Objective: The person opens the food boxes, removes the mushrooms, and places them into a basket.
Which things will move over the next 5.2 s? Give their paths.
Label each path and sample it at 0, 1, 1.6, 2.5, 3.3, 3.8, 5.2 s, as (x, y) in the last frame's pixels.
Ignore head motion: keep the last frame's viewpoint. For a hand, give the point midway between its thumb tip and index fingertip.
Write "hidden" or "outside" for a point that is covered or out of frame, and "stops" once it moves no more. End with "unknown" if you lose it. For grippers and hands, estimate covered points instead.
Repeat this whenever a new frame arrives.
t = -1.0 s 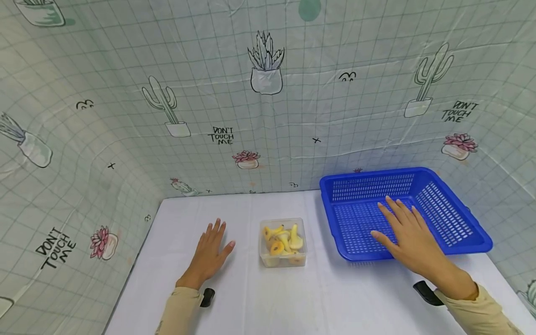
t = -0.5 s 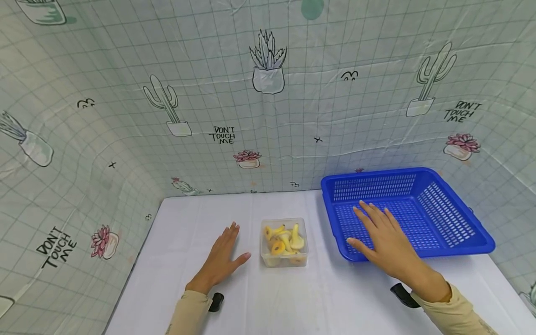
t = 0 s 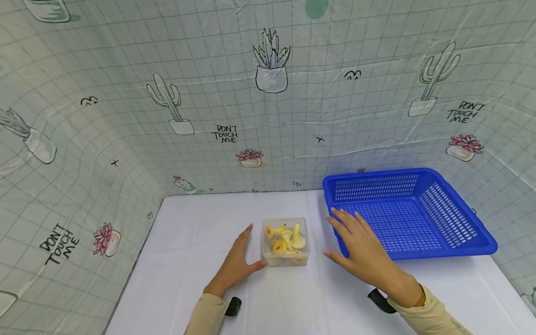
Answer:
left hand: (262, 242) (271, 240) stops
right hand: (326, 233) (291, 250) (288, 250) (289, 248) (286, 249) (287, 251) (288, 222)

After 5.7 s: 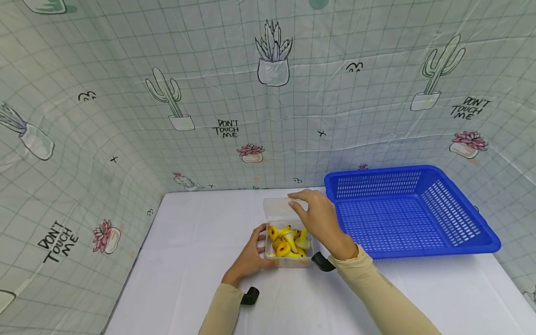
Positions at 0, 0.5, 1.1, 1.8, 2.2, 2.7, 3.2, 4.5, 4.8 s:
small yellow mushroom: (285, 249) (285, 249) (285, 249) (285, 249) (285, 249) (285, 249) (285, 249) (294, 230) (310, 221)
right hand: (290, 199) (290, 188) (292, 187) (299, 207) (294, 227) (291, 240) (290, 249) (299, 232) (315, 223)

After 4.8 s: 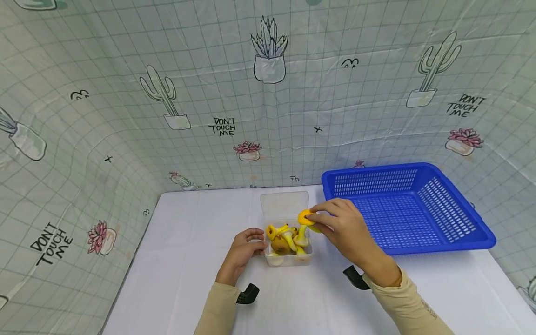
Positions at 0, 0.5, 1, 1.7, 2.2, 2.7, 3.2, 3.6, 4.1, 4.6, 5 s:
small yellow mushroom: (307, 219) (342, 203) (369, 193) (368, 223) stops
right hand: (312, 221) (344, 205) (369, 193) (369, 186) (331, 207) (302, 223) (289, 229) stops

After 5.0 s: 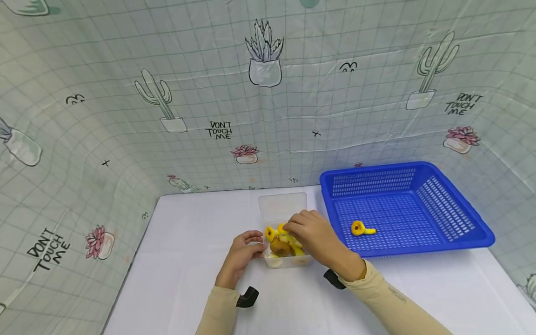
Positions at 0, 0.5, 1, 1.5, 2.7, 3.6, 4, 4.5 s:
small yellow mushroom: (286, 232) (306, 224) (332, 213) (345, 211) stops
right hand: (288, 230) (310, 223) (336, 215) (349, 213) (349, 213) (292, 238) (284, 244) (283, 247)

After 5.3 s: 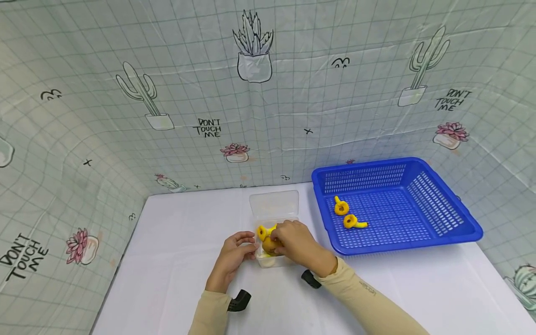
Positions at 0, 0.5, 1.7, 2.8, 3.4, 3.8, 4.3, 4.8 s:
large brown mushroom: (271, 245) (271, 245) (273, 245) (295, 224) (327, 209) (355, 202) (376, 192) (376, 192)
right hand: (276, 246) (276, 247) (280, 246) (306, 229) (338, 220) (363, 212) (374, 209) (334, 225)

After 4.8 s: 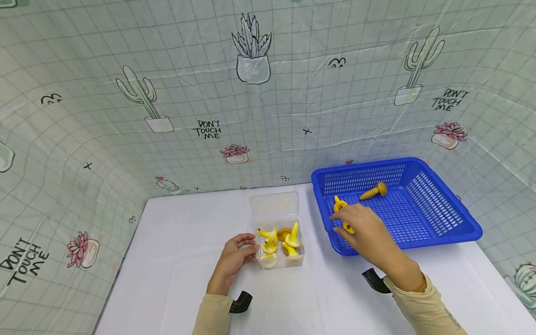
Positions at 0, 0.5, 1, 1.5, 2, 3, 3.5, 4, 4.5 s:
pale yellow trumpet mushroom: (293, 236) (293, 236) (292, 238) (291, 238) (291, 238) (287, 235) (287, 232) (311, 219) (351, 199)
right hand: (334, 224) (304, 230) (291, 232) (292, 232) (294, 230) (293, 230) (295, 229) (320, 219) (358, 202)

